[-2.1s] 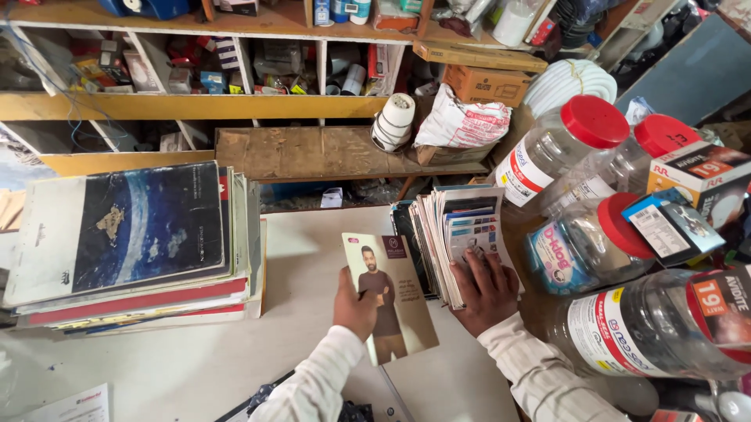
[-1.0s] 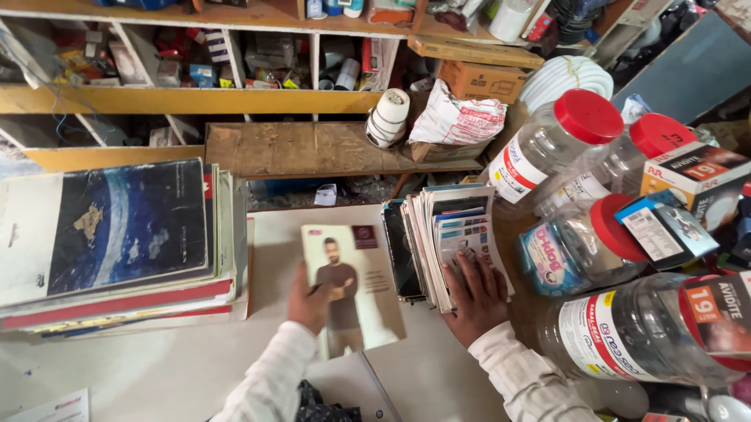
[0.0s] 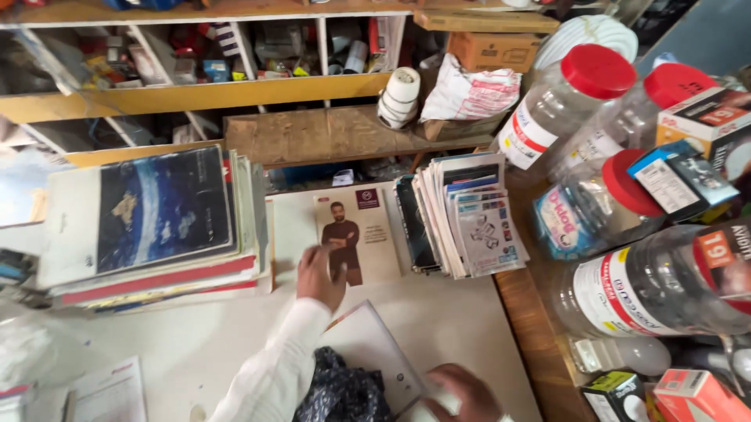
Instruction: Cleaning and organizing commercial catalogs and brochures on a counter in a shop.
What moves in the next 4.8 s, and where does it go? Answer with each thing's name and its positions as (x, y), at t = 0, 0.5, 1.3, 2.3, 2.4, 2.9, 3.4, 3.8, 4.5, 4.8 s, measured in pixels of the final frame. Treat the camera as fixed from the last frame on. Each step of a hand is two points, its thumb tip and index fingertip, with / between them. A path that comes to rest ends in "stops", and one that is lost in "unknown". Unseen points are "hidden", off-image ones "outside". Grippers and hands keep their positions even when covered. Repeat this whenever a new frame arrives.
catalog with sunset cover and white cartoon back: (366, 354) (321, 394) (329, 411) (365, 250) stops
dark patterned cloth: (344, 393) outside (448, 413) hidden hidden hidden (425, 403) (427, 406) (427, 421) (422, 420)
dark catalog with Earth cover: (138, 218) (138, 218) (138, 218) (138, 218) (138, 218) (142, 216) (156, 237) (163, 226) (278, 388) (303, 396)
left hand: (338, 268)/(325, 250) outside/(242, 380) (257, 410)/(252, 400) (407, 303)/(409, 294) (415, 311)/(405, 298) (207, 263)/(174, 215) (167, 251)/(163, 173) (168, 234)/(154, 156) (229, 371)/(220, 368) (178, 416)/(155, 393)
right hand: (425, 402)/(428, 371) outside (465, 416)/(454, 379) unknown

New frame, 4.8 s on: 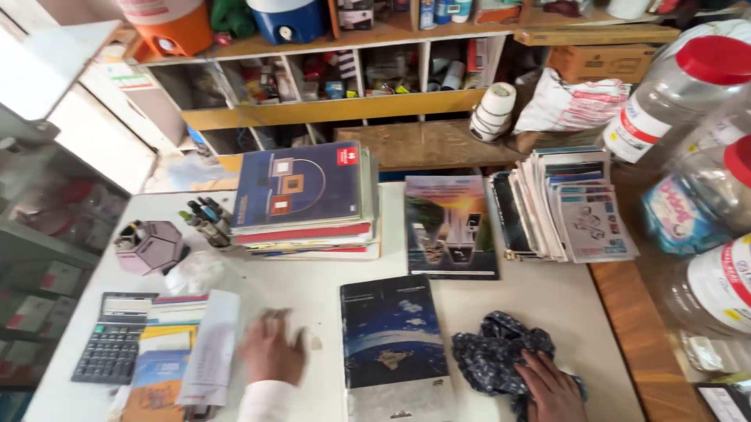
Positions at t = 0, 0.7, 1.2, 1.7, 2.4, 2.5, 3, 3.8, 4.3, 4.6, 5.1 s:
dark patterned cloth: (507, 358) (576, 358) (511, 298) (464, 323) (545, 317) (523, 330) (482, 393) (573, 405) outside (629, 383) (533, 331)
white printed paper sheet: (211, 348) (476, 330) (475, 322) (496, 348) (604, 303) (591, 312) (565, 335) (543, 334) (514, 279) (544, 346) (513, 333)
left hand: (302, 332)/(287, 311) (464, 371)/(471, 356) (477, 389)/(483, 354) (482, 404)/(485, 364) (467, 344)/(483, 334) (469, 332)/(484, 330) (514, 321)/(518, 319) (510, 340)/(489, 303) (491, 315)/(497, 306) (523, 413)/(530, 358) (505, 409)/(511, 371)
right hand: (536, 399)/(519, 363) (593, 368)/(599, 354) (527, 322)/(519, 306) (500, 325)/(478, 307) (564, 349)/(550, 326) (543, 360)/(528, 339) outside/(499, 401) outside/(598, 413) outside (646, 409)/(666, 372) (547, 344)/(539, 335)

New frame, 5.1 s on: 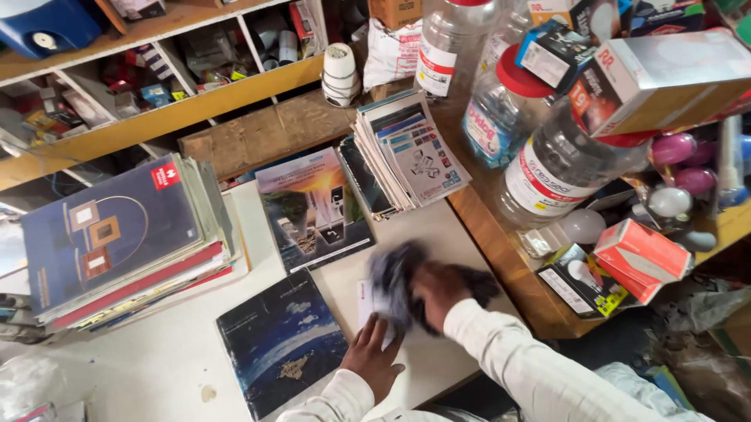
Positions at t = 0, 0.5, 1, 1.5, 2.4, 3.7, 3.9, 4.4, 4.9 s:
catalog with sunset cover and white cartoon back: (313, 209) (313, 209) (313, 209) (313, 209) (313, 209) (301, 185) (222, 161) (268, 199) (306, 203)
dark patterned cloth: (413, 285) (409, 306) (421, 285) (426, 302) (430, 293) (449, 274) stops
white printed paper sheet: (375, 305) (381, 327) (395, 320) (400, 327) (331, 272) (378, 300) (362, 281) (329, 188) (297, 141)
left hand: (401, 369)/(398, 332) (375, 368)/(380, 345) (354, 314)/(371, 298) (379, 322)/(377, 302) (309, 290)/(304, 282) (257, 220)/(252, 204) (193, 216)/(183, 202) (239, 247)/(224, 235) (279, 240)/(270, 227)
right hand: (423, 294)/(416, 287) (430, 323)/(409, 308) (450, 303)/(430, 287) (441, 314)/(439, 306) (436, 324)/(429, 295) (418, 319)/(412, 309) (405, 289)/(403, 288) (347, 212)/(347, 217) (370, 253)/(376, 242)

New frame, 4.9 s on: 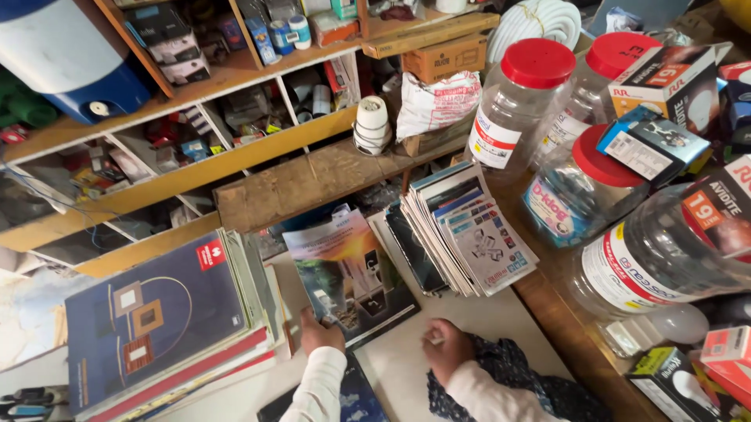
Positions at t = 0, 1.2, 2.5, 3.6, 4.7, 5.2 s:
catalog with sunset cover and white cartoon back: (350, 277) (355, 301) stops
dark patterned cloth: (510, 377) outside outside outside outside outside
dark catalog with Earth cover: (352, 399) outside outside outside outside outside
left hand: (324, 322)/(314, 308) outside outside outside outside outside
right hand: (423, 340)/(429, 326) outside/(472, 421) outside/(393, 415) outside outside outside

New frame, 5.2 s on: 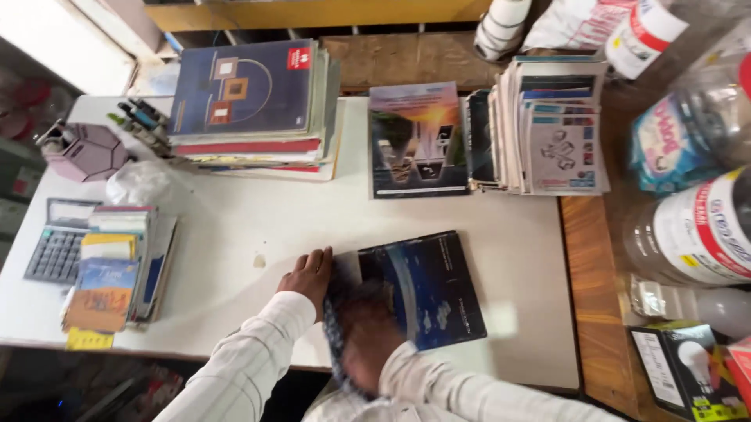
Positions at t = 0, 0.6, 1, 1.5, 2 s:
dark patterned cloth: (352, 322) (612, 308) (421, 297) (391, 299) (414, 245)
dark catalog with Earth cover: (405, 297) (422, 283) (393, 283) (412, 286) (390, 275)
left hand: (321, 316)/(326, 253) (328, 292)/(347, 287) (339, 333)/(355, 317) (342, 336)/(345, 328) (339, 323)/(336, 320)
right hand: (371, 341)/(375, 299) (657, 311)/(656, 294) (414, 313)/(431, 271) (418, 328)/(397, 297) (415, 267)/(408, 236)

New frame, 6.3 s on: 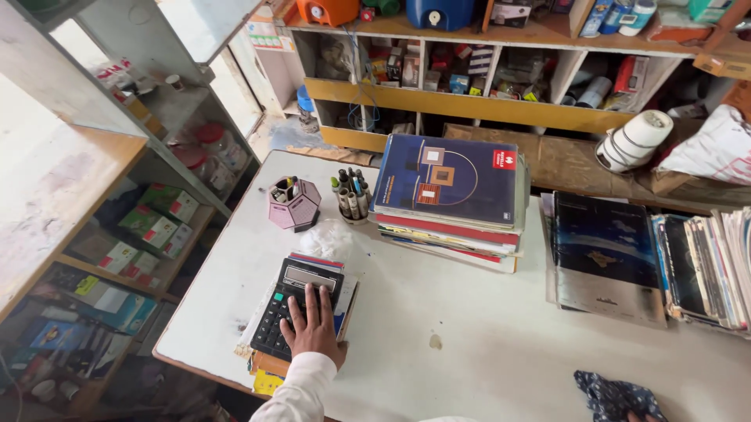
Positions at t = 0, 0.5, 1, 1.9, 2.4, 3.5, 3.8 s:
dark patterned cloth: hidden hidden outside outside (457, 363) (465, 364) (539, 340)
navy catalog with red logo and switch pictures: (447, 179) (447, 179) (449, 186) (500, 370) (525, 400) (525, 403) (506, 404)
black calculator: (296, 308) (253, 286) (277, 282) (325, 273) (325, 273) hidden hidden
stack of small colorful booklets: (307, 326) (268, 299) (277, 288) (292, 269) (292, 269) hidden hidden
left hand: (347, 349)/(322, 288) (304, 316)/(280, 260) (440, 232)/(446, 186) (463, 395)/(465, 359) (428, 409)/(434, 354) (429, 405)/(440, 339) outside/(455, 334)

